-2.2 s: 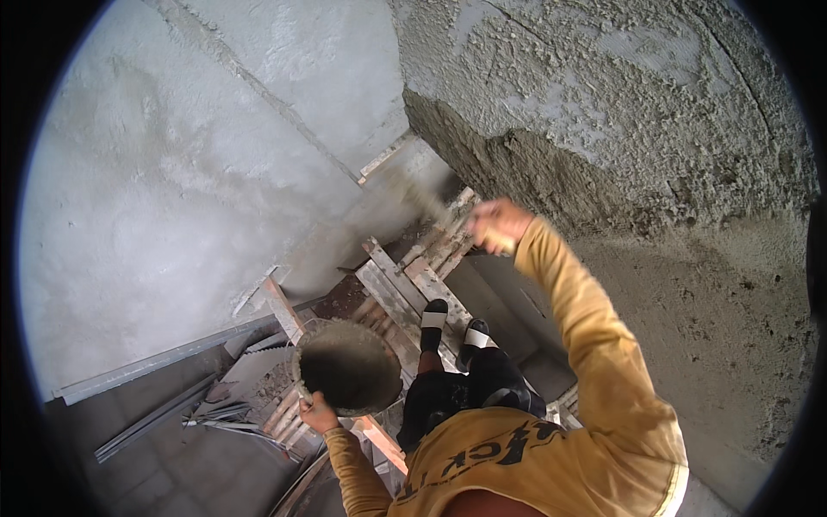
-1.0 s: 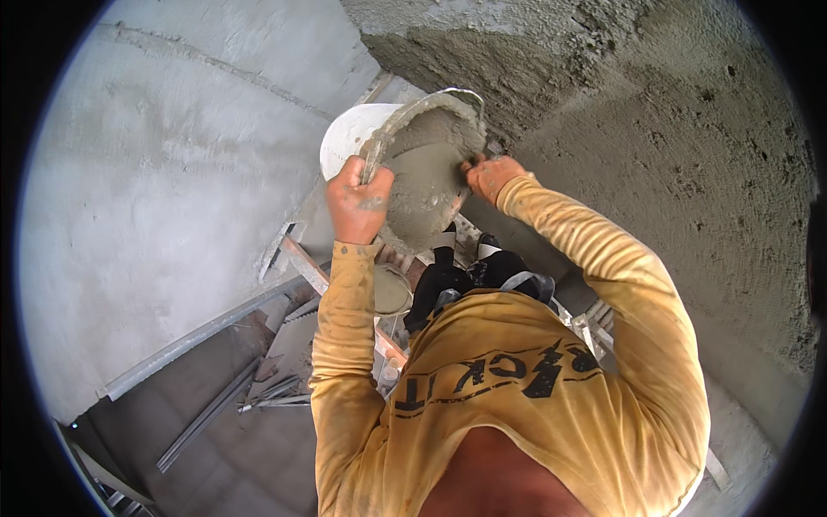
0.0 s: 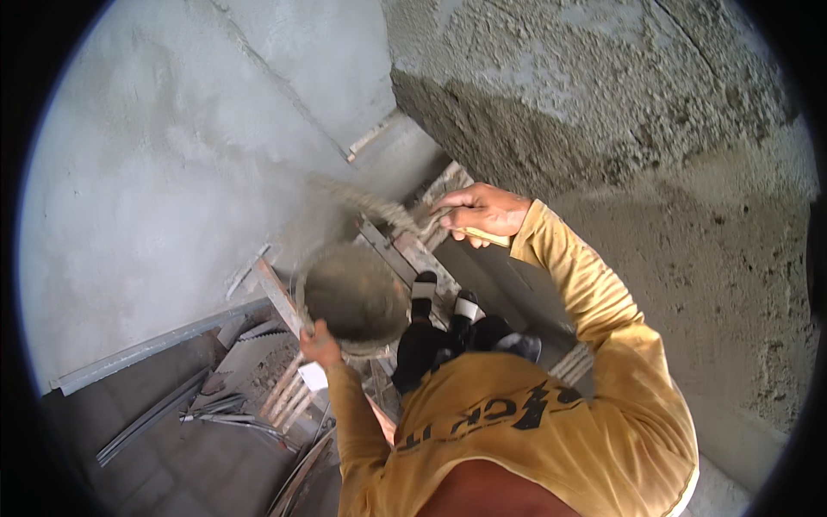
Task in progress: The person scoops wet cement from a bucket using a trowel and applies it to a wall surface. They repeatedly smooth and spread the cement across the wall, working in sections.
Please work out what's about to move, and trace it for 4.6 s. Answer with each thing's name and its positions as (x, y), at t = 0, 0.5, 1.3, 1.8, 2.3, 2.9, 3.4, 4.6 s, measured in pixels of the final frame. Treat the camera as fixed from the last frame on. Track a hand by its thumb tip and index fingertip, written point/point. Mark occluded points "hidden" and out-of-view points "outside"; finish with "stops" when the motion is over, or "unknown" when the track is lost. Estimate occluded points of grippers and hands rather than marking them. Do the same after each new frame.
pointed steel trowel with wooden handle: (403, 218) (551, 225) (447, 234) (468, 233) (431, 267) (371, 250) (547, 207) (463, 239)
white cement bucket with wire handle: (351, 297) (363, 289) (449, 249) (461, 249) (437, 239) (357, 317) (353, 307) (445, 247)
left hand: (317, 323)/(317, 330) (330, 303)/(329, 307) (399, 243)/(396, 250) (441, 234)/(427, 243) (377, 251)/(372, 256) (327, 343)/(325, 355) (324, 332)/(325, 341) (406, 240)/(401, 243)
right hand: (449, 221)/(438, 218) (579, 270)/(581, 260) (473, 278)/(471, 256) (488, 258)/(488, 238) (466, 299)/(460, 282) (428, 261)/(423, 253) (575, 248)/(570, 241) (494, 264)/(485, 229)

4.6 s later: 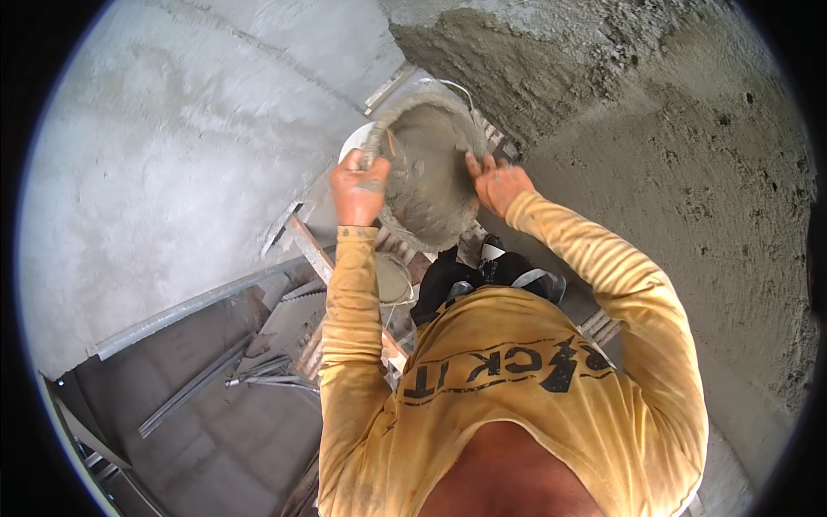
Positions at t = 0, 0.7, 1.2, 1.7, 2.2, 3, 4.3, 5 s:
pointed steel trowel with wooden handle: (452, 165) (422, 228) (531, 128) (547, 198) (527, 184) (558, 219) (560, 242) (490, 211)
white cement bucket with wire handle: (420, 168) (378, 197) (331, 307) (374, 382) (424, 413) hidden hidden hidden
cement bucket with yellowish handle: (392, 280) (392, 280) (392, 280) (392, 280) (392, 280) (392, 280) (397, 238) (428, 182)
left hand: (379, 163)/(377, 168) (330, 226)/(329, 226) (302, 338)/(302, 348) (364, 408)/(371, 417) (419, 438)/(435, 446) (419, 315)/(414, 321) (398, 251)/(396, 264) (437, 190)/(429, 202)
right hand: (486, 189)/(475, 155) (483, 261)/(467, 231) (567, 160)/(560, 150) (575, 210)/(578, 211) (555, 194)/(559, 195) (576, 231)/(581, 233) (567, 269)/(573, 265) (480, 228)/(485, 229)

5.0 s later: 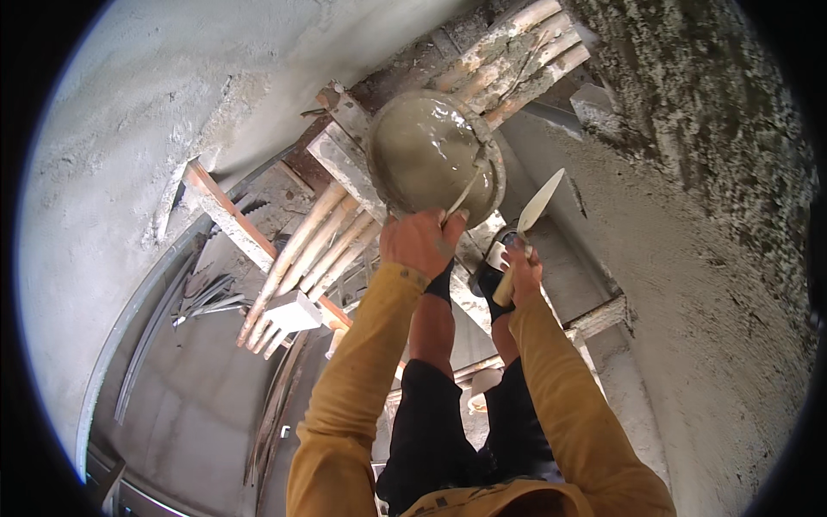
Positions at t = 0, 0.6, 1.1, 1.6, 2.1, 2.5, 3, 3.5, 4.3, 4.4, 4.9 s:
pointed steel trowel with wooden handle: (532, 215) (534, 173) (512, 153) (527, 171) (528, 195) (455, 190) (510, 171) (469, 173) (527, 146) (488, 151) (464, 171)
cement bucket with yellowish handle: (433, 158) (434, 154) (411, 137) (438, 154) stops
left hand: (466, 212)/(439, 228) (462, 180)/(437, 199) (432, 158)/(410, 185) (436, 136)/(415, 152) (382, 122)/(371, 117) (378, 154)/(376, 160) (383, 164)/(378, 165) (385, 168)/(372, 163) (383, 181)/(368, 178) (385, 187)/(365, 183) (391, 320)/(375, 317)
right hand: (511, 248)/(516, 242) (508, 199)/(509, 195) (486, 183)/(492, 183) (504, 199)/(504, 201) (549, 247)/(555, 226) (465, 220)/(474, 204) (546, 224)/(542, 199) (513, 223)/(510, 204) (563, 189)/(569, 171) (528, 190)/(533, 173) (503, 216)/(515, 201)

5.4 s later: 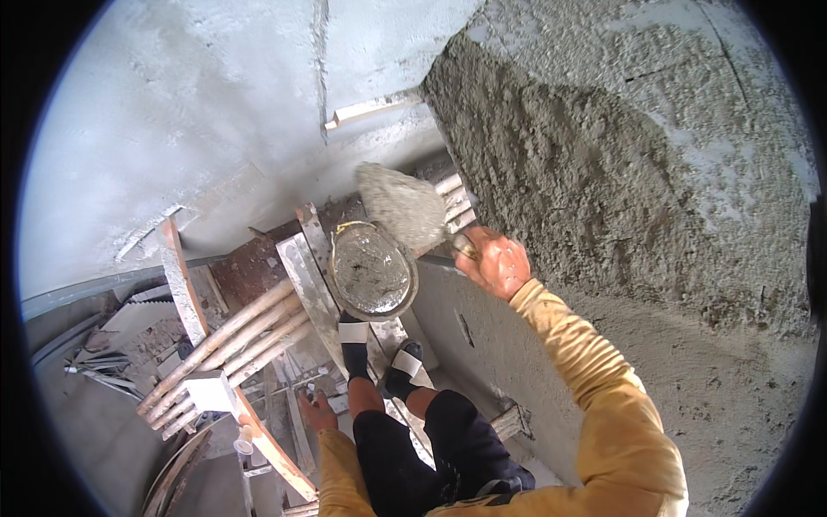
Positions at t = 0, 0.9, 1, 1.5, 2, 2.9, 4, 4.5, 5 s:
pointed steel trowel with wooden handle: (413, 215) (428, 283) (414, 273) (397, 288) (339, 284) (393, 288) (380, 65) (461, 269) (376, 296)
left hand: (318, 394)/(302, 391) (354, 381)/(329, 376) (359, 385)/(334, 379) (365, 389)/(341, 382) (361, 387)/(336, 376) (368, 405)/(345, 396) (332, 384)/(303, 376) (363, 390)/(342, 378) unknown
right hand: (460, 260)/(469, 247) (459, 304)/(461, 294) (435, 298)/(437, 291) (401, 306)/(405, 294) (424, 304)/(416, 275) (410, 310)/(413, 298) (460, 125)/(442, 114) (495, 305)/(500, 291) (381, 313)/(387, 302)

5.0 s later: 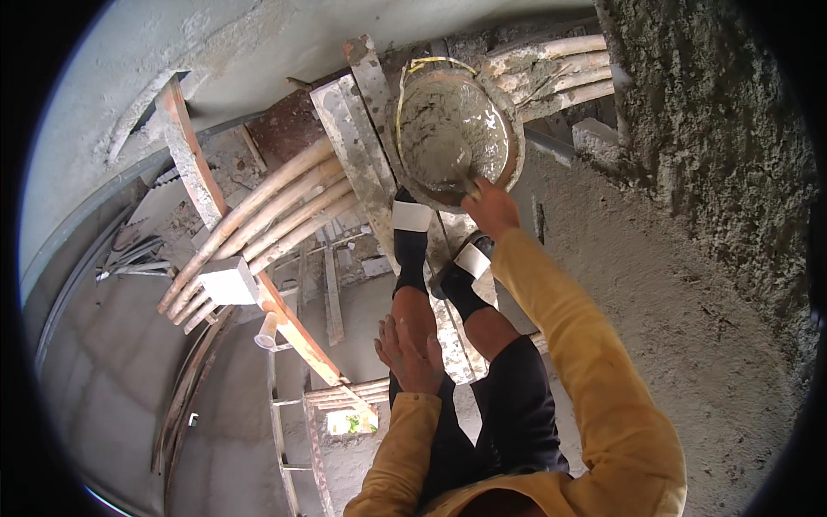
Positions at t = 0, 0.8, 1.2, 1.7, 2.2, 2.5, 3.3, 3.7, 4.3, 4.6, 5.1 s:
pointed steel trowel with wooden handle: (463, 171) hidden (778, 263) (465, 168) (471, 148) (574, 197) (691, 214) (474, 144) (489, 141) (464, 135) hidden

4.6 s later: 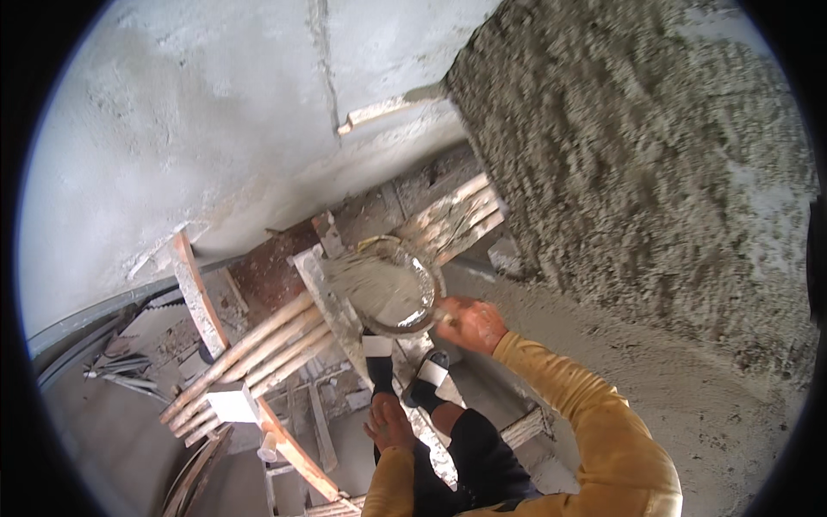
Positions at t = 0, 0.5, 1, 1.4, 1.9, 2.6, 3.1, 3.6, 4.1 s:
pointed steel trowel with wooden handle: (388, 292) (669, 52) (430, 286) (415, 299) (393, 214) (542, 46) (613, 34) (769, 230) (764, 275)
left hand: (403, 418)/(384, 403) (393, 404)/(374, 391) (400, 424)/(381, 405) (401, 427)/(384, 409) (379, 414)/(354, 402) (333, 472)/(306, 468) (328, 466)/(304, 462) (334, 451)/(311, 447) (293, 461)/(278, 457)
right hand: (440, 326)/(442, 306) (688, 100)/(669, 101) (453, 308)/(458, 301) (424, 321)/(431, 311) (480, 254)/(463, 231) (558, 86)/(567, 85) (634, 95)/(632, 97) (773, 320)/(781, 291) (772, 319)/(754, 306)

